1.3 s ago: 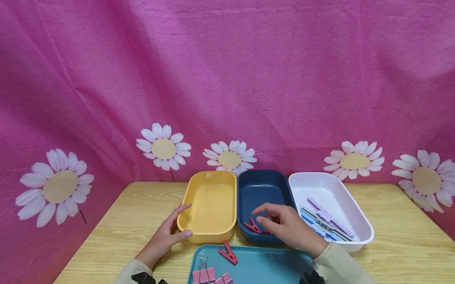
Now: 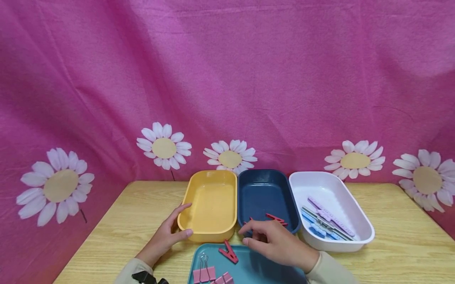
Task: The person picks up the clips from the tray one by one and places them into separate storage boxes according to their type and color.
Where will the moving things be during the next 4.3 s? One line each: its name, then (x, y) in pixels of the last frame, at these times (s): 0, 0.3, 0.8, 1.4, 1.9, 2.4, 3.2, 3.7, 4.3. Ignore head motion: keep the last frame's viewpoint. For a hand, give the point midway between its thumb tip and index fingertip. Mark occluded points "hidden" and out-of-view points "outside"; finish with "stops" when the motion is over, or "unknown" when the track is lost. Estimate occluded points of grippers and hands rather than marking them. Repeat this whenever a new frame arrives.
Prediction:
right hand: (242, 234) (240, 240) (237, 248) (236, 252) (233, 251) (231, 249) (231, 254) (231, 258) (232, 258)

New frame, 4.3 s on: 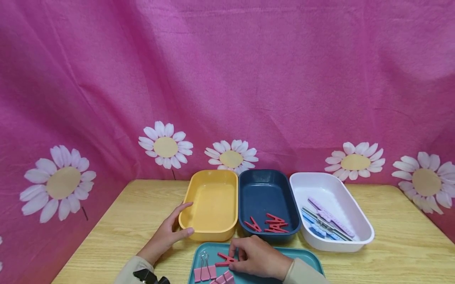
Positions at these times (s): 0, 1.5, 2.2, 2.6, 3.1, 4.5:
red clothespin: (227, 260) (231, 258) (233, 249) (234, 244) (237, 239) (252, 216)
right hand: (233, 257) (237, 255) (239, 247) (241, 242) (242, 237) (257, 216)

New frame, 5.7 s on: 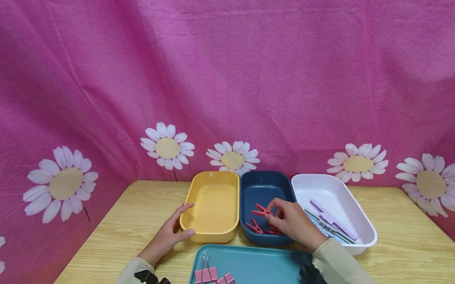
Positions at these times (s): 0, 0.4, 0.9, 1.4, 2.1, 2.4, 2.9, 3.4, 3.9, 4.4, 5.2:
right hand: (267, 212) (267, 212) (267, 212) (267, 213) (267, 213) (266, 213) (264, 213) (258, 216) (253, 222) (247, 230) (236, 252)

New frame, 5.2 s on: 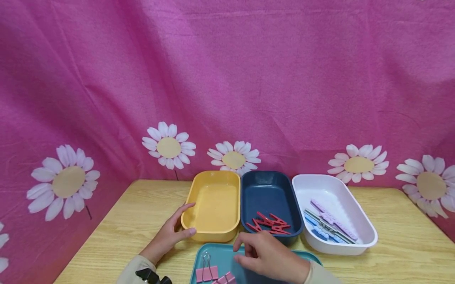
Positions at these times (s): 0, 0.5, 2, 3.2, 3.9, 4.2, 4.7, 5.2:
right hand: (237, 251) (233, 259) (227, 269) (228, 276) (228, 281) stops

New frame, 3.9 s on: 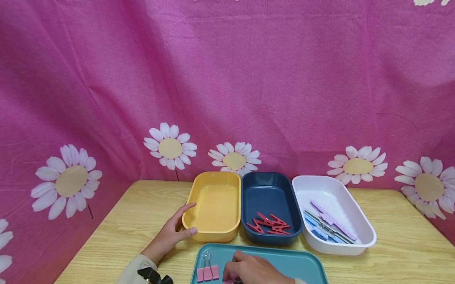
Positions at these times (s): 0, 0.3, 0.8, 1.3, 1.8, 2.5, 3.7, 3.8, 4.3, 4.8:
pink binder clip: (229, 282) (230, 281) (231, 280) (230, 279) (229, 277) (227, 244) (221, 205) (221, 205) (227, 207) (227, 213)
right hand: (229, 280) (230, 280) (230, 279) (228, 279) (228, 275) (226, 243) (220, 206) (221, 205) (227, 207) (227, 210)

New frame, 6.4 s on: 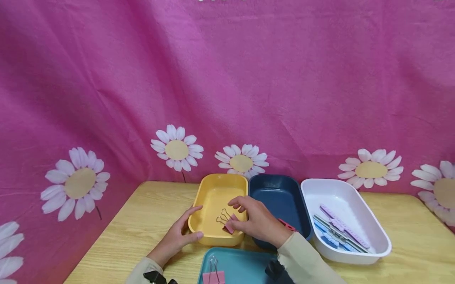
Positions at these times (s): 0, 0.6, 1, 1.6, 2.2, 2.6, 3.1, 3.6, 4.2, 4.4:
right hand: (231, 211) (229, 212) (225, 218) (219, 236) (218, 256) (217, 261) (214, 262) (213, 267) stops

